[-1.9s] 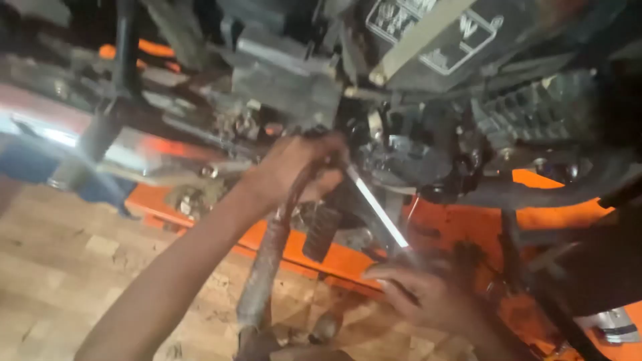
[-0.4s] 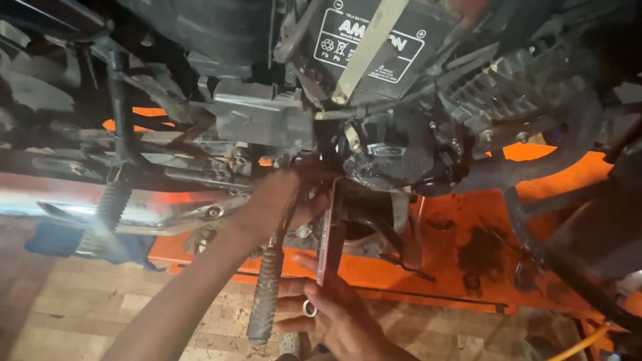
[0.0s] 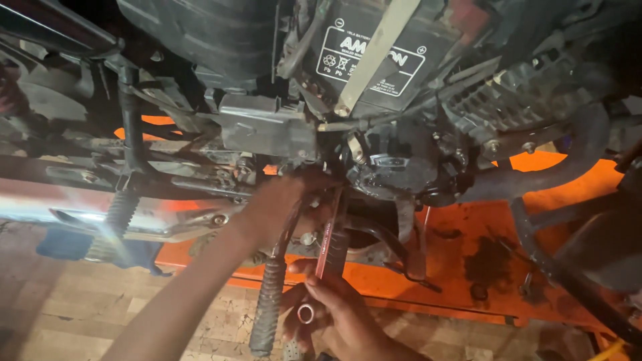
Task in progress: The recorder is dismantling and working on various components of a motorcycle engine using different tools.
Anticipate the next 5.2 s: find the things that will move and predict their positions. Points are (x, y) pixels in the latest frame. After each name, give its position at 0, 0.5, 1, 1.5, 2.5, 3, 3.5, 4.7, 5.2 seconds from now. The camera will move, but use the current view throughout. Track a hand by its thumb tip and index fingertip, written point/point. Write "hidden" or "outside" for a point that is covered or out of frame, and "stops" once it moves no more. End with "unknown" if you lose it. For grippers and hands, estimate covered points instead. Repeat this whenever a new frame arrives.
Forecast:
silver ring spanner: (325, 249) (325, 251) (345, 252) (332, 254) (384, 242) (324, 256) (343, 256) (380, 238) (327, 251)
kick-start lever with ribbed rubber grip: (276, 259) (281, 265) (287, 262) (286, 263) (292, 265) (278, 259) (282, 257) (278, 252) (277, 258)
left hand: (327, 213)/(343, 185) (300, 204)/(327, 188) (297, 200)/(299, 195) (311, 204)/(336, 183) (304, 213)/(305, 197) (309, 205)/(339, 185) (314, 207)/(341, 187) (303, 206)/(328, 186) (308, 205)/(334, 182)
right hand: (314, 278)/(293, 270) (306, 277)/(290, 274) (347, 275)/(350, 296) (321, 285)/(308, 281) (407, 265)/(388, 267) (307, 295)/(297, 274) (338, 286)/(321, 273) (389, 259)/(357, 249) (322, 263)/(305, 247)

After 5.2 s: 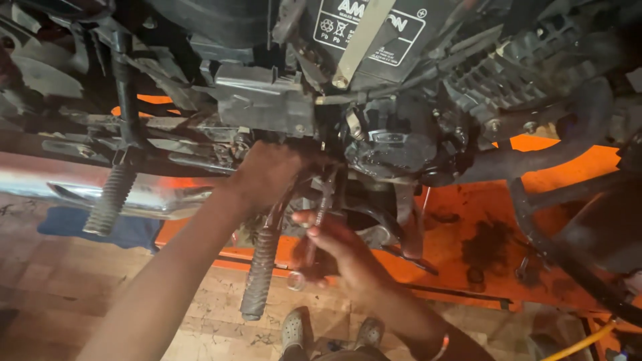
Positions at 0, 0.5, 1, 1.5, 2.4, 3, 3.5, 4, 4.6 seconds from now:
silver ring spanner: (318, 223) (320, 223) (375, 200) (369, 209) (321, 226) (317, 224) (325, 232) (338, 228) (318, 228)
left hand: (300, 178)/(327, 156) (312, 180)/(331, 159) (309, 178)/(331, 155) (305, 172)/(327, 156) (312, 175)/(337, 156) (309, 180)/(332, 158) (315, 176)/(335, 161) stops
right hand: (313, 233)/(297, 219) (314, 239)/(310, 212) (426, 242)/(382, 206) (363, 208)/(339, 198) (320, 233)/(321, 198) (314, 245)/(318, 187) (316, 239)/(314, 207) (332, 229)/(326, 201) (316, 230)/(316, 195)

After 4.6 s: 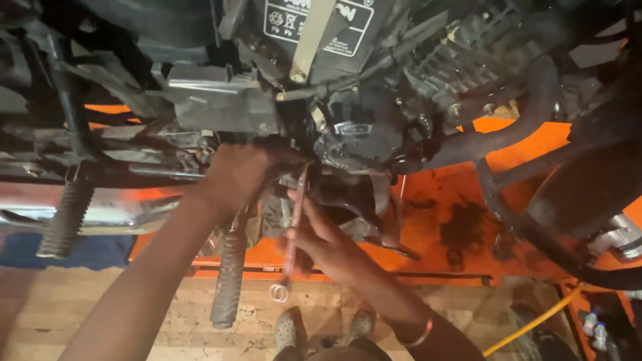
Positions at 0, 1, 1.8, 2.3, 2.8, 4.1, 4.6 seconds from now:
silver ring spanner: (294, 229) (316, 225) (285, 216) (407, 248) hidden hidden (297, 258)
kick-start lever with ribbed rubber grip: (236, 233) (246, 224) (234, 209) (239, 224) (242, 225) (245, 211) (247, 217)
left hand: (284, 175)/(306, 158) (283, 178)/(305, 161) (262, 181)/(274, 152) (305, 179)/(295, 166) (313, 174)/(309, 161) (309, 167)/(305, 157) (312, 170)/(311, 158)
right hand: (292, 232)/(290, 196) (313, 231)/(311, 200) (276, 235)/(271, 238) (412, 284)/(403, 282) (405, 328)/(405, 324) (277, 256)/(274, 237) (332, 285)/(329, 269)

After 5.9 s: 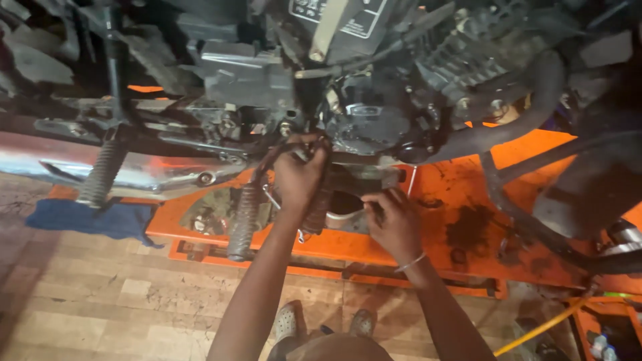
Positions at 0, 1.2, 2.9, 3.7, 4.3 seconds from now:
kick-start lever with ribbed rubber grip: (255, 180) (257, 177) (232, 175) (256, 179) (260, 178)
right hand: (368, 203)/(368, 198) (368, 207)/(369, 201) outside (372, 169)/(405, 135) (367, 196)/(383, 157)

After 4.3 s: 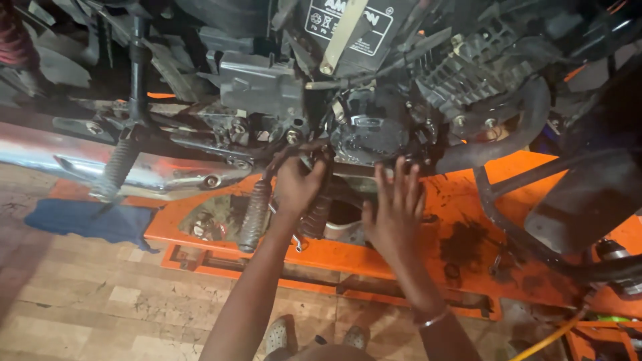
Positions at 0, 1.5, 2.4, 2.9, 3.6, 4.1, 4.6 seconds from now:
right hand: (366, 202)/(383, 165) (361, 213)/(365, 205) stops

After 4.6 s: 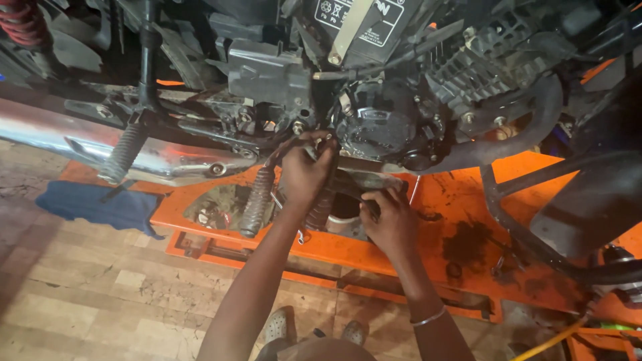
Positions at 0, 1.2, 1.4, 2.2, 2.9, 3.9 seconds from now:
kick-start lever with ribbed rubber grip: (268, 166) (268, 172) (266, 175) (259, 177) (258, 182) (177, 92)
left hand: (332, 142)/(326, 135) (315, 137)/(308, 141) (290, 113)/(303, 128) (287, 113)/(298, 144) (307, 123)/(297, 137) (148, 41)/(157, 46)
right hand: (363, 204)/(367, 195) (364, 204)/(368, 197) (364, 204)/(369, 198) (368, 204)/(376, 197) (365, 201)/(369, 187) (333, 165)/(321, 174)

